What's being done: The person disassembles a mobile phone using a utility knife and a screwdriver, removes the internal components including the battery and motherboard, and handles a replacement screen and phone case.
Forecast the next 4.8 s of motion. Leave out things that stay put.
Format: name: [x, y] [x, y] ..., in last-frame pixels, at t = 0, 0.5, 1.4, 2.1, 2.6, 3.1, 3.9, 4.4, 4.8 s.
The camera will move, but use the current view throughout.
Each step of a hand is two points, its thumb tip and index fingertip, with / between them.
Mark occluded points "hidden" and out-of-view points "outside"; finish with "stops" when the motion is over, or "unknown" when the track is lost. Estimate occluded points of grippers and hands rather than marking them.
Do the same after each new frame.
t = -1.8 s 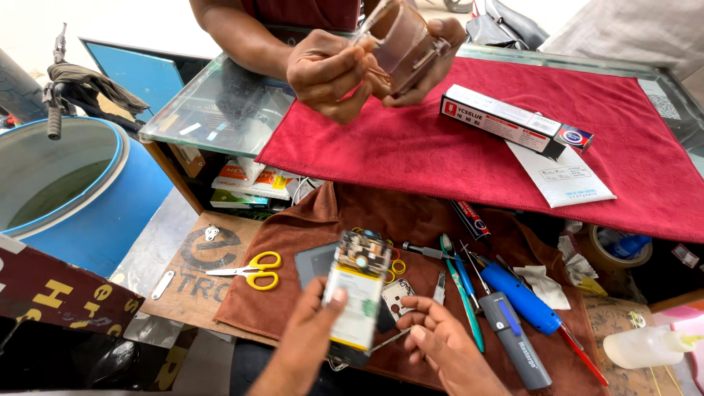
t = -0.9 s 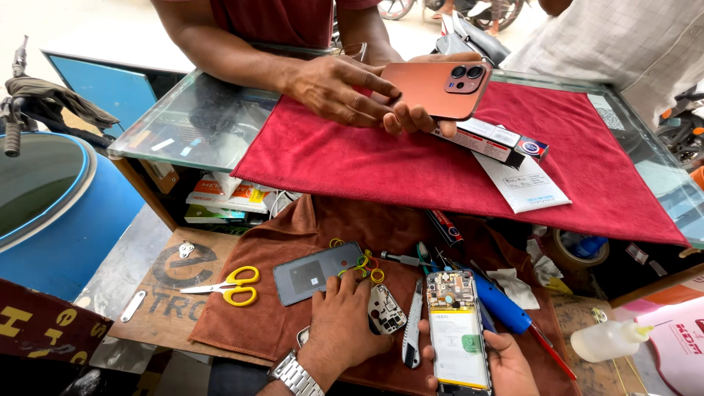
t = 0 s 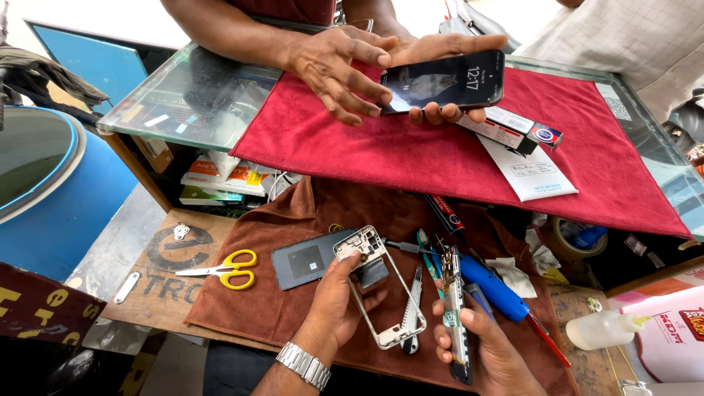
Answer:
opened phone with HD+ labelled screen: [456, 314] [419, 282] [370, 285] [368, 282] [363, 275] [362, 276] [364, 278] [367, 289] [370, 291]
silver phone mid-frame: [380, 286] [371, 286] hidden hidden [403, 356] hidden hidden hidden hidden
left hand: [356, 254]/[364, 251] [321, 250]/[363, 246] [326, 256]/[369, 253] [343, 263]/[359, 252] [324, 255]/[348, 244] [325, 257]/[344, 245] [330, 260]/[347, 243] [340, 268]/[356, 251] [345, 269]/[363, 252]
right hand: [466, 313]/[442, 287] [421, 283]/[425, 246] [378, 294]/[383, 246] [375, 295]/[382, 247] [400, 307]/[386, 298] [403, 304]/[383, 303] [411, 294]/[396, 288] [388, 285]/[391, 276] [374, 275]/[374, 264]

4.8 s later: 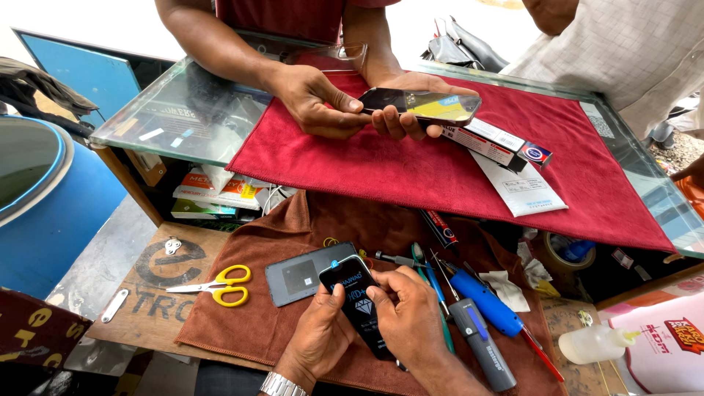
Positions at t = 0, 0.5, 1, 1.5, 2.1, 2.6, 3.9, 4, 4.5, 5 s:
opened phone with HD+ labelled screen: [363, 305] [366, 307] [383, 304] [381, 314] [375, 318] [364, 317] [288, 280] [290, 274] stops
copper-backed smartphone: [420, 107] [420, 107] [420, 107] [420, 107] [420, 107] [420, 107] [495, 199] [483, 258] [414, 340] [384, 305]
left hand: [338, 283]/[355, 264] [340, 284]/[360, 268] [364, 297]/[381, 283] [364, 310]/[356, 307] [360, 321]/[350, 304] [330, 316]/[329, 300] [266, 292]/[246, 279] [273, 276]/[254, 262] [391, 326]/[398, 317] [358, 310]/[374, 291]
right hand: [368, 288]/[367, 277] [359, 272]/[356, 256] [394, 257]/[398, 249] [384, 301]/[383, 292] [389, 314]/[388, 298] [390, 304]/[390, 293] [535, 205]/[520, 187] [510, 233]/[493, 223] [435, 295]/[414, 297] [394, 337]/[405, 292]

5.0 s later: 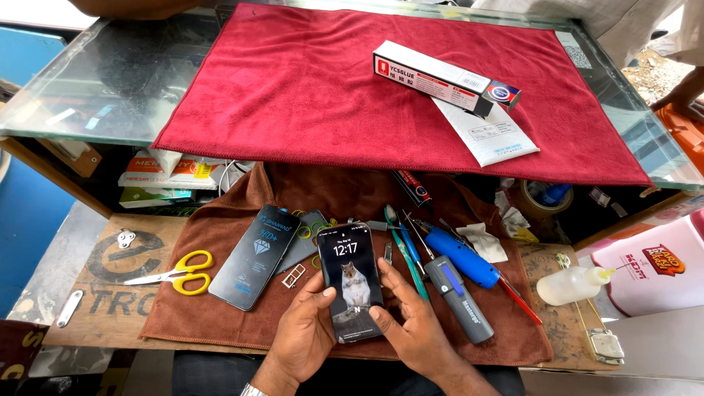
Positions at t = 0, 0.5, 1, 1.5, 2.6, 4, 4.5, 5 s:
copper-backed smartphone: [351, 283] [351, 283] [351, 283] [348, 278] [347, 278] [341, 271] [347, 288] [347, 288]
left hand: [330, 288]/[348, 266] [330, 291]/[350, 267] [330, 289]/[351, 268] [327, 283]/[347, 262] [320, 282]/[348, 259] [337, 276]/[344, 259] [319, 264]/[368, 264] [315, 257]/[366, 265]
right hand: [372, 310]/[381, 263] [374, 307]/[379, 272] [371, 312]/[378, 270] [355, 341]/[378, 264] [358, 346]/[372, 261] [370, 330]/[361, 309] [382, 313]/[380, 287] [381, 312]/[378, 293]

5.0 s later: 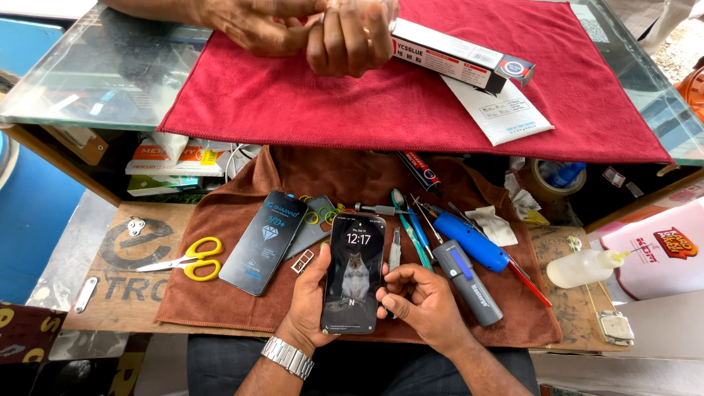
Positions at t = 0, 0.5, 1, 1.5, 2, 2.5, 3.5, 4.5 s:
copper-backed smartphone: [353, 274] [361, 280] stops
left hand: [321, 243]/[373, 251] [329, 245]/[390, 265] [330, 251]/[387, 267] [326, 250]/[383, 268] [327, 251]/[382, 265] [327, 253]/[384, 269] stops
right hand: [388, 297]/[385, 279] [411, 239]/[392, 227] [388, 243]/[383, 234] [372, 259]/[378, 235] [373, 261]/[396, 226] [375, 262]/[396, 238] [375, 261]/[398, 236] [401, 238]/[387, 234]

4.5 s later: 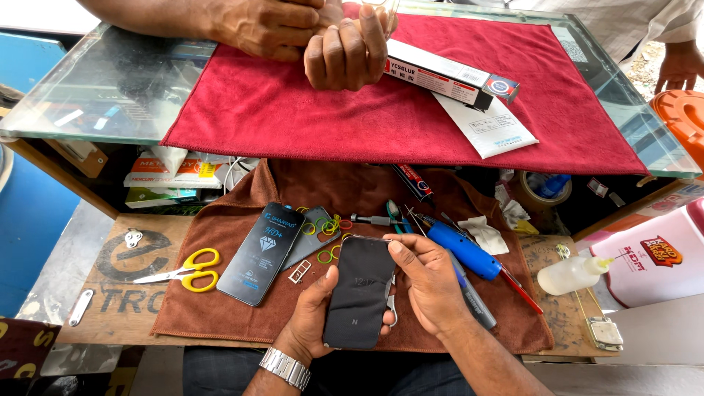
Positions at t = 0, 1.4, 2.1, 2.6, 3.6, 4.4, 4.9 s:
copper-backed smartphone: [359, 291] [359, 291] [359, 295] [360, 293] [348, 281] stops
silver utility knife: [392, 299] [392, 299] [392, 299] [392, 299] [399, 260] [419, 280] [562, 109]
left hand: [327, 262]/[385, 277] [329, 261]/[385, 274] [330, 259]/[387, 276] [330, 259]/[387, 274] [298, 250]/[366, 256] stops
right hand: [397, 245]/[384, 241] [397, 252]/[384, 239] [396, 249]/[383, 241] [400, 251]/[384, 241] [406, 290]/[400, 272] [420, 273]/[422, 259] [543, 141]/[565, 126]

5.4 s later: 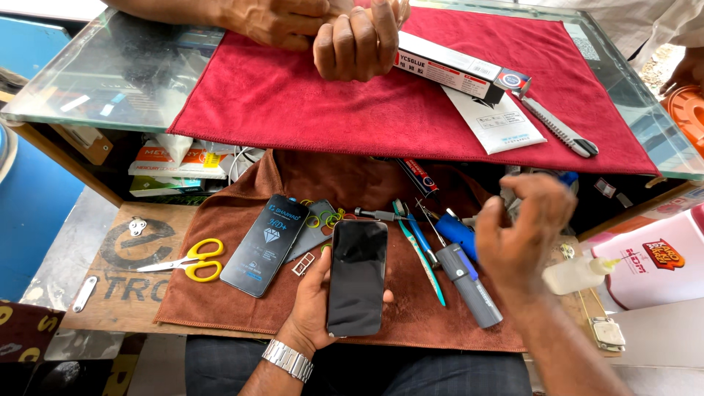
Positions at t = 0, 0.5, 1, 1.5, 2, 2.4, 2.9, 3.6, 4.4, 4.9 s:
copper-backed smartphone: [357, 277] [355, 275] [358, 276] [361, 258] [362, 262] [373, 271] [371, 271] [367, 266] [356, 270] [365, 265]
clear plastic bottle with red label: hidden hidden hidden hidden hidden hidden hidden hidden outside [679, 45]
left hand: [326, 245]/[377, 250] [322, 244]/[374, 250] [324, 246]/[376, 251] [328, 247]/[372, 244] [321, 248]/[369, 244] [315, 252]/[377, 249] [310, 250]/[376, 250] [308, 245]/[372, 247] [298, 252]/[359, 250] [307, 244]/[370, 244]
right hand: [496, 203]/[506, 186] [363, 314]/[387, 245] [364, 317]/[387, 247] [356, 322]/[388, 244] [361, 317]/[401, 250] [544, 289]/[602, 278] [547, 272]/[580, 267] [604, 279]/[625, 283] outside [490, 91]/[506, 72]

